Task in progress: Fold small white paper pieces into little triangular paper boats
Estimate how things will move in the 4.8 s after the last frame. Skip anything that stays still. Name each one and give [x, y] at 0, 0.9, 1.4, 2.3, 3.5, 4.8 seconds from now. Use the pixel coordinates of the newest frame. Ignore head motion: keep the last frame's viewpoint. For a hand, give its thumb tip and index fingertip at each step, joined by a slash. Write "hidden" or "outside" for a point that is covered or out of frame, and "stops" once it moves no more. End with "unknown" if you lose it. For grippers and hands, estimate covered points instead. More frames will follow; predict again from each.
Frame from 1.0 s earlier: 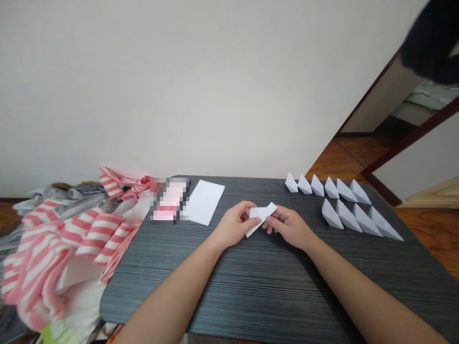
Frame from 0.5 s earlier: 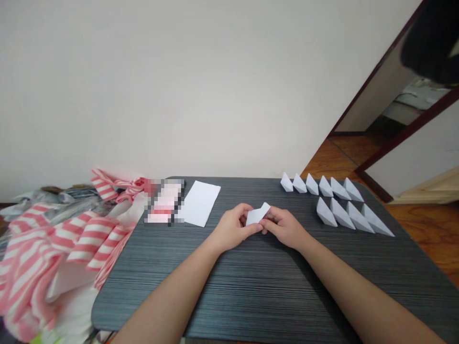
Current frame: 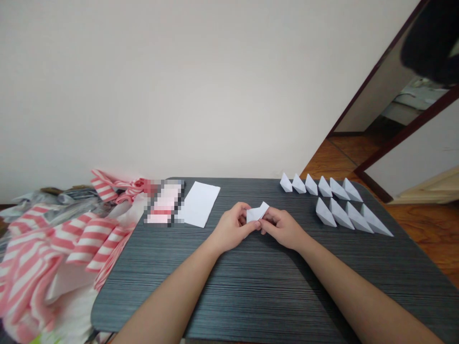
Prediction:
left hand: [259, 224]/[253, 213] [266, 238]/[264, 214] [259, 230]/[261, 211] [256, 221]/[254, 212] [249, 216]/[250, 215] [256, 222]/[258, 223]
right hand: [260, 223]/[256, 222] [261, 221]/[255, 215] [260, 221]/[254, 217] [263, 219]/[263, 225] [264, 214]/[264, 212] [264, 214]/[263, 217]

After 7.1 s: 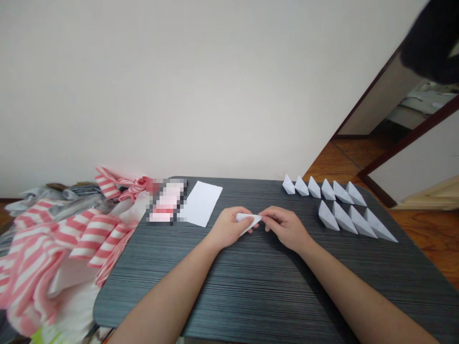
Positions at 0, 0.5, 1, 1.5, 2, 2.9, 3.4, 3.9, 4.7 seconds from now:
folded white paper: [250, 221] [248, 227] [246, 230] [246, 230] [249, 229] [259, 210] [255, 213] [253, 213] [253, 219]
left hand: [254, 218]/[256, 221] [254, 217]/[257, 223] [255, 221]/[257, 227] [255, 221]/[258, 228] [253, 220]/[260, 213] [247, 212]/[249, 212] [252, 216]/[254, 213] [250, 215]/[252, 213] [258, 223]/[259, 226]
right hand: [264, 218]/[259, 219] [268, 219]/[261, 222] [262, 223]/[259, 228] [261, 222]/[261, 228] [265, 217]/[265, 223] [273, 209]/[267, 210] [268, 215]/[264, 212] [266, 215]/[262, 216] [265, 219]/[264, 223]

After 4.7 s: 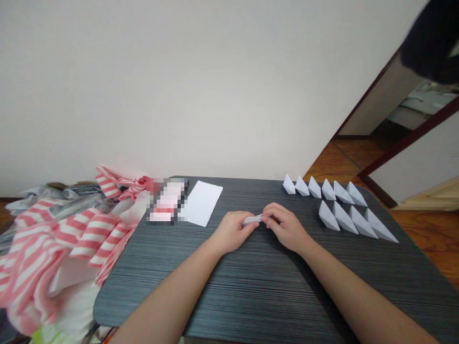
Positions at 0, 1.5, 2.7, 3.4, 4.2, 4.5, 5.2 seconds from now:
left hand: [258, 223]/[259, 226] [257, 219]/[260, 225] [254, 219]/[257, 221] [253, 220]/[258, 224] [254, 220]/[258, 225] [257, 219]/[257, 214] [254, 215]/[254, 211]
right hand: [266, 219]/[264, 223] [266, 216]/[263, 223] [263, 218]/[260, 212] [264, 218]/[262, 224] [263, 219]/[262, 225] [264, 218]/[263, 224] [268, 213]/[266, 219]

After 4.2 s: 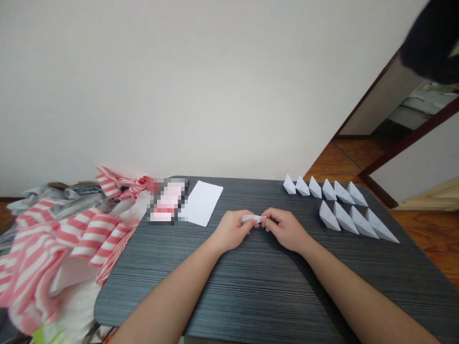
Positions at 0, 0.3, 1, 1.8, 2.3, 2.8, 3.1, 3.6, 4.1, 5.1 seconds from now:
folded white paper: [252, 218] [251, 216] [253, 211] [253, 210] [256, 207] [256, 208] [257, 209] [255, 217] stops
left hand: [255, 220]/[258, 225] [257, 219]/[258, 214] [255, 215]/[255, 211] [252, 214]/[254, 213] [248, 211]/[252, 210] [249, 210]/[254, 211] [250, 211]/[254, 214] [251, 213]/[251, 209] [253, 216]/[256, 211] [254, 219]/[256, 206]
right hand: [264, 219]/[263, 225] [265, 218]/[264, 224] [268, 213]/[267, 219] [269, 212]/[267, 218] [270, 209]/[270, 217] [270, 211]/[270, 220] [269, 212]/[270, 222] [263, 222]/[263, 224] [263, 223]/[260, 223] [266, 218]/[257, 211]

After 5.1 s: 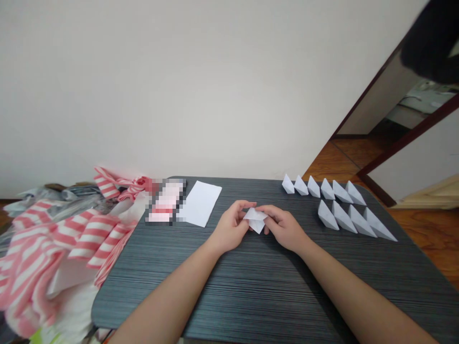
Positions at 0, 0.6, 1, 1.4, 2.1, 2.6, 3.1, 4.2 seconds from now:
left hand: [252, 219]/[255, 206] [255, 215]/[256, 214] [252, 215]/[253, 217] [257, 221]/[256, 222] [258, 225]/[258, 222] [257, 231]/[256, 233] stops
right hand: [265, 218]/[255, 211] [266, 221]/[253, 210] [265, 224]/[256, 207] [260, 222]/[255, 221] [262, 220]/[256, 219] [263, 218]/[264, 225] stops

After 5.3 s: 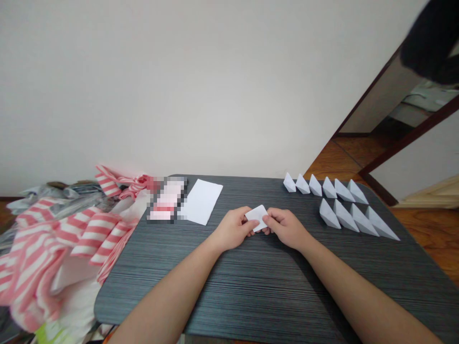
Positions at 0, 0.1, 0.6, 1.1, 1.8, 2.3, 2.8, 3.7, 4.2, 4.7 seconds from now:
left hand: [260, 223]/[258, 223] [259, 223]/[258, 223] [259, 222]/[258, 222] [258, 222]/[258, 222] [258, 221]/[257, 221] [258, 221]/[258, 222] [258, 221]/[258, 222] [258, 219]/[257, 220] [255, 213]/[256, 219] [253, 211]/[257, 222]

